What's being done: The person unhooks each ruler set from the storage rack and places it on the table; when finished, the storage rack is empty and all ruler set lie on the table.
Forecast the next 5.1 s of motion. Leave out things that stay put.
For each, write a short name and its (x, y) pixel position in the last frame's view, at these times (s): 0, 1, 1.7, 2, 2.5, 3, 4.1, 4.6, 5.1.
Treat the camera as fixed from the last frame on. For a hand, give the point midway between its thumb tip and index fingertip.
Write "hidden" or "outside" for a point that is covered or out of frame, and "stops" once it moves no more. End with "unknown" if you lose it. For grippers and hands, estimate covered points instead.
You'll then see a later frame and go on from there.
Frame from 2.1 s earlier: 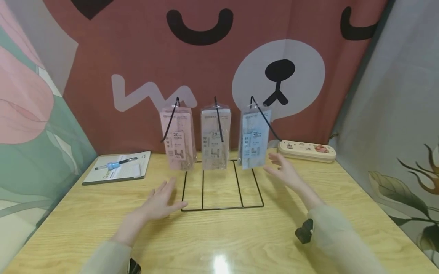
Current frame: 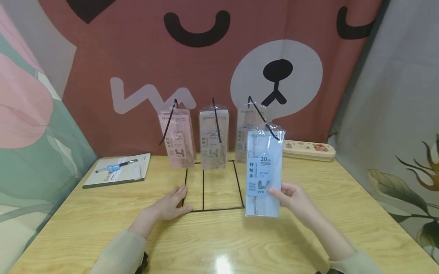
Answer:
blue ruler set: (264, 172) hidden (287, 188) (285, 189) stops
gray ruler set: (248, 126) (248, 126) (248, 126) (248, 126) (248, 126) (246, 136) (269, 186) (313, 177) (319, 182)

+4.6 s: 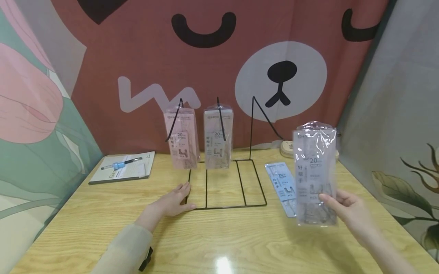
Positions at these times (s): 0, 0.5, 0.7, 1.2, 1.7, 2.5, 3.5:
gray ruler set: (316, 175) (321, 182) (318, 185) stops
gray ruler set: (218, 139) (218, 139) (218, 139) (218, 139) (218, 139) (218, 140) (221, 175)
right hand: (320, 195) (333, 189) (331, 189) (324, 181) (265, 165) (228, 157) (227, 196)

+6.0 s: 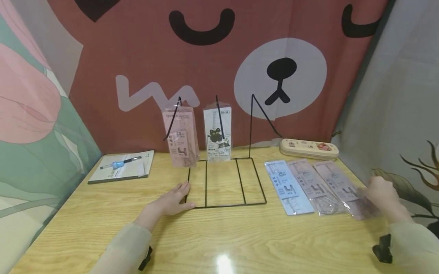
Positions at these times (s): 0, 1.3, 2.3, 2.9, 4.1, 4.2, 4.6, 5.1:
pink ruler set: (180, 139) (180, 139) (180, 139) (180, 139) (184, 160) (183, 163) (175, 184) (135, 173)

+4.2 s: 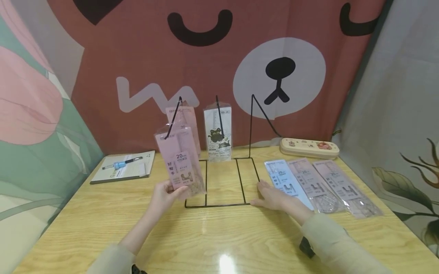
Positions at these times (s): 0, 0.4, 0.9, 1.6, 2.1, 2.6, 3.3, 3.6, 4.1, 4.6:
pink ruler set: (180, 163) (171, 183) (130, 172) (157, 195) (160, 203) stops
pink ruler set: (183, 119) (183, 119) (183, 119) (183, 119) (183, 119) (183, 119) (183, 133) (185, 134) (183, 142) (175, 167)
left hand: (188, 186) (178, 202) (146, 196) (150, 208) (145, 196) (168, 162) (182, 147) (187, 150) (186, 162) (180, 189)

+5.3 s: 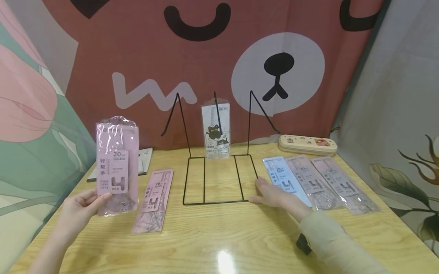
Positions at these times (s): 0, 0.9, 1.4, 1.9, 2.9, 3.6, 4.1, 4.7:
pink ruler set: (117, 167) (128, 198) stops
white ruler set with black cat print: (216, 130) (216, 130) (216, 130) (216, 130) (216, 130) (219, 131) (220, 142) (222, 170)
left hand: (115, 194) (119, 210) (121, 184) (148, 163) (195, 149) (217, 149) (219, 160) (224, 185)

